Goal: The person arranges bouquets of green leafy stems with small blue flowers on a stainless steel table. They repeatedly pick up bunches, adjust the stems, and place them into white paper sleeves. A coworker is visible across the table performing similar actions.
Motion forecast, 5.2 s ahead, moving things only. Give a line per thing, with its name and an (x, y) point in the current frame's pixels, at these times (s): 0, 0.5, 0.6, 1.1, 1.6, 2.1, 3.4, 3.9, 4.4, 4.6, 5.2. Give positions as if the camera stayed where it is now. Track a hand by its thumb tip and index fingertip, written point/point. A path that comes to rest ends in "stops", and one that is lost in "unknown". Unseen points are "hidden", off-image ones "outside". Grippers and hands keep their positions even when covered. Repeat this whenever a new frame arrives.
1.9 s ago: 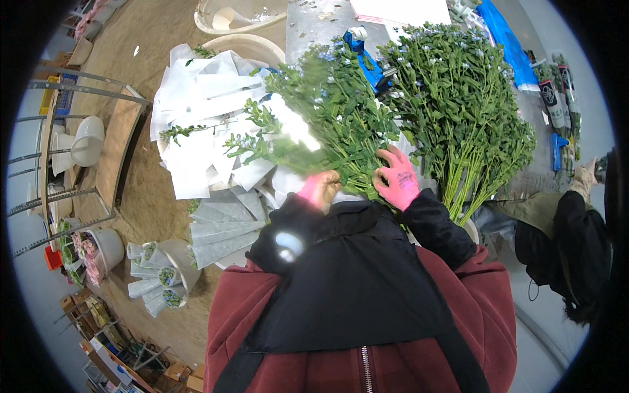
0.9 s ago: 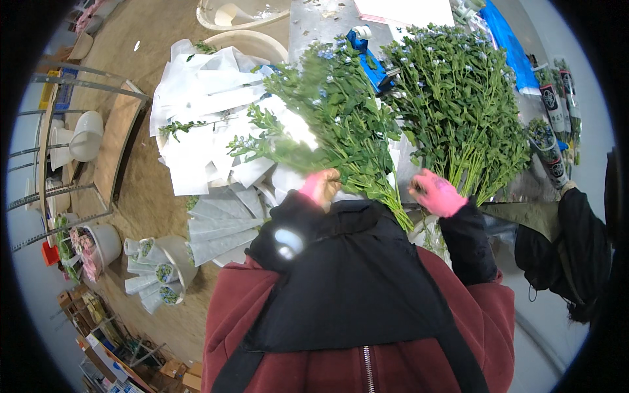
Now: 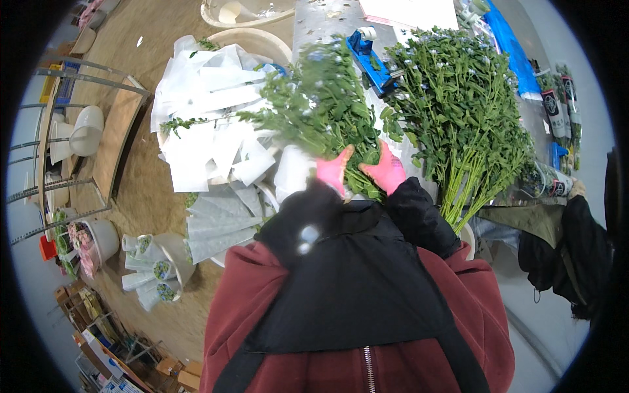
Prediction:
bunch of leafy stems with small blue flowers: (332, 120) (341, 127) (341, 127) (332, 127) (332, 128) (288, 116) (297, 97) (331, 109) (335, 116) (332, 114) (337, 116)
left hand: (356, 163)/(342, 138) (332, 154)/(338, 156) (331, 156)/(339, 159) (334, 182)/(335, 164) (336, 186)/(334, 170) (305, 157)/(303, 148) (319, 131)/(319, 124) (357, 160)/(351, 151) (356, 163)/(351, 160) (356, 164)/(354, 156) (354, 167)/(356, 159)
right hand: (363, 166)/(379, 138) (385, 159)/(397, 134) (384, 160)/(397, 131) (366, 150)/(362, 139) (393, 128)/(396, 128) (379, 191)/(391, 176) (384, 186)/(382, 170) (382, 150)/(390, 127) (388, 146)/(392, 128) (365, 149)/(360, 139) (386, 135)/(384, 128)

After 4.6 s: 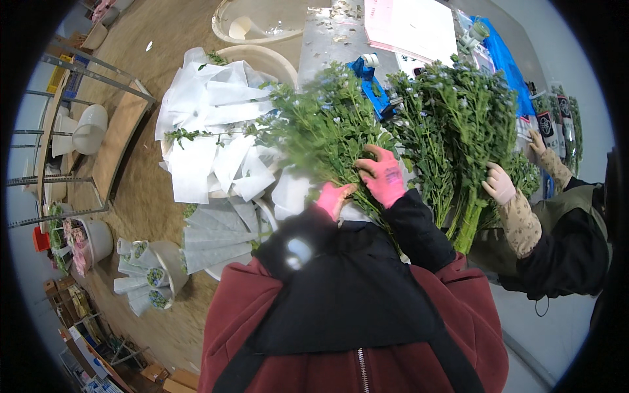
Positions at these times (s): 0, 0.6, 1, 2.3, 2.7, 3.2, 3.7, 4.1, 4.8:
left hand: (354, 186)/(353, 178) (352, 189)/(355, 181) (346, 188)/(358, 186) (343, 196)/(350, 189) (333, 208)/(350, 189) (334, 208)/(351, 194) (333, 207)/(348, 192) (347, 185)/(352, 182) (345, 181)/(350, 184)
right hand: (364, 172)/(359, 163) (384, 159)/(383, 152) (376, 162)/(375, 155) (380, 179)/(390, 158) (357, 179)/(362, 158) (367, 164)/(364, 156) (371, 190)/(371, 174) (369, 186)/(380, 170) (367, 189)/(376, 169)

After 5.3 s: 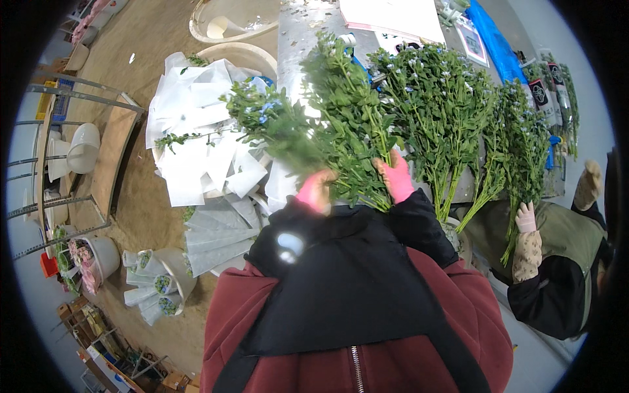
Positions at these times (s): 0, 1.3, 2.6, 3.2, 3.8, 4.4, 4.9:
bunch of leafy stems with small blue flowers: (334, 133) (310, 134) (322, 134) (320, 122) (314, 127) stops
left hand: (325, 177)/(336, 180) (324, 175)/(331, 171) (315, 170)/(312, 164) (322, 147)/(308, 137) (311, 147)/(303, 143) stops
right hand: (373, 158)/(383, 148) (352, 171)/(352, 153) (373, 194)/(363, 170) (330, 154)/(334, 150) (332, 151)/(329, 143) (327, 150)/(328, 142) (337, 135)/(340, 131)

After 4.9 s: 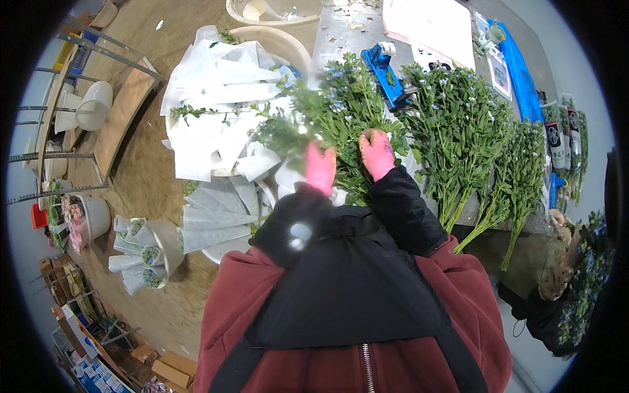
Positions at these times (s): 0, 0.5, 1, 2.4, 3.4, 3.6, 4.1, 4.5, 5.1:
bunch of leafy stems with small blue flowers: (339, 126) (338, 131) (338, 131) (333, 138) (333, 134) (331, 133) (328, 142) (326, 137) (329, 137)
left hand: (331, 148)/(321, 140) (327, 152)/(317, 143) (317, 154)/(292, 132) (333, 181)/(335, 177) (348, 159)/(332, 148) (351, 147)/(337, 150) (334, 159)/(334, 152) (331, 162)/(332, 157) (323, 170)/(329, 164)
right hand: (361, 137)/(363, 134) (372, 83)/(373, 64) (356, 189)/(346, 176) (354, 150)/(358, 145) (377, 160)/(377, 148) (375, 163)/(371, 154) (375, 153)/(386, 130) (357, 191)/(357, 179) (378, 174)/(385, 157)

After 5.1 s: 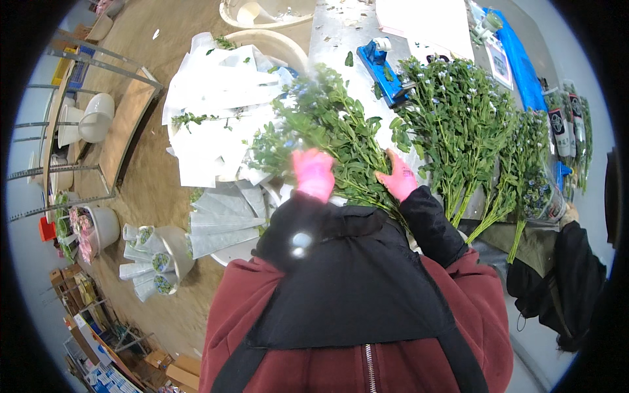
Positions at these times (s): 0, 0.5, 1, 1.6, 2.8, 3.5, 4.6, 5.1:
bunch of leafy stems with small blue flowers: (329, 138) (319, 129) (318, 130) (327, 133) (312, 129) (313, 141) (321, 142) (330, 133)
left hand: (325, 171)/(331, 165) (339, 159)/(342, 148) (341, 164)/(345, 158) (339, 165)/(345, 156) (326, 152)/(326, 134) (311, 152)/(313, 146) (317, 166)/(308, 159) (258, 156)/(269, 163)
right hand: (381, 172)/(387, 154) (359, 140)/(351, 129) (350, 134)/(347, 124) (336, 72)/(332, 61) (357, 162)/(358, 145) (372, 163)/(373, 145) (371, 176)/(393, 139) (385, 157)/(397, 135)

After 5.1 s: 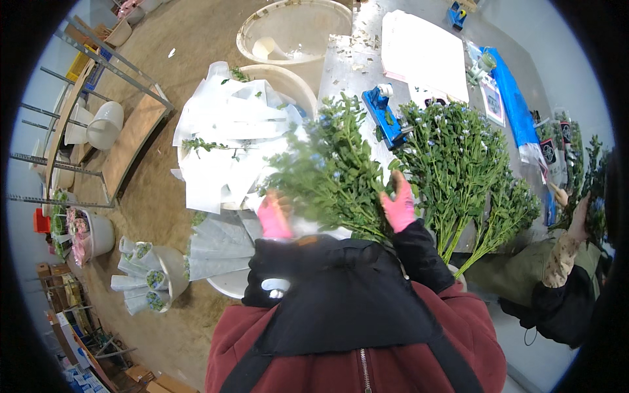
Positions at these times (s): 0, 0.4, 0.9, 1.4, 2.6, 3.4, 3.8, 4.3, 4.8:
bunch of leafy stems with small blue flowers: (334, 172) (336, 179) (335, 175) (327, 176) (327, 177) (326, 175) (324, 174) (322, 170) (346, 159)
left hand: (268, 188)/(276, 195) (258, 212)/(266, 219) (324, 201)/(328, 205) (306, 201)/(312, 203) (306, 203)/(312, 207) (297, 208)/(303, 209) (312, 214)/(312, 216) (308, 212)/(310, 212) (309, 189)/(320, 181)
right hand: (383, 195)/(394, 176) (401, 259)/(410, 243) (374, 184)/(375, 175) (354, 153)/(358, 148) (353, 134)/(351, 134) (350, 144)/(352, 148) (366, 121)/(369, 119) (338, 191)/(334, 184) (399, 239)/(407, 229)

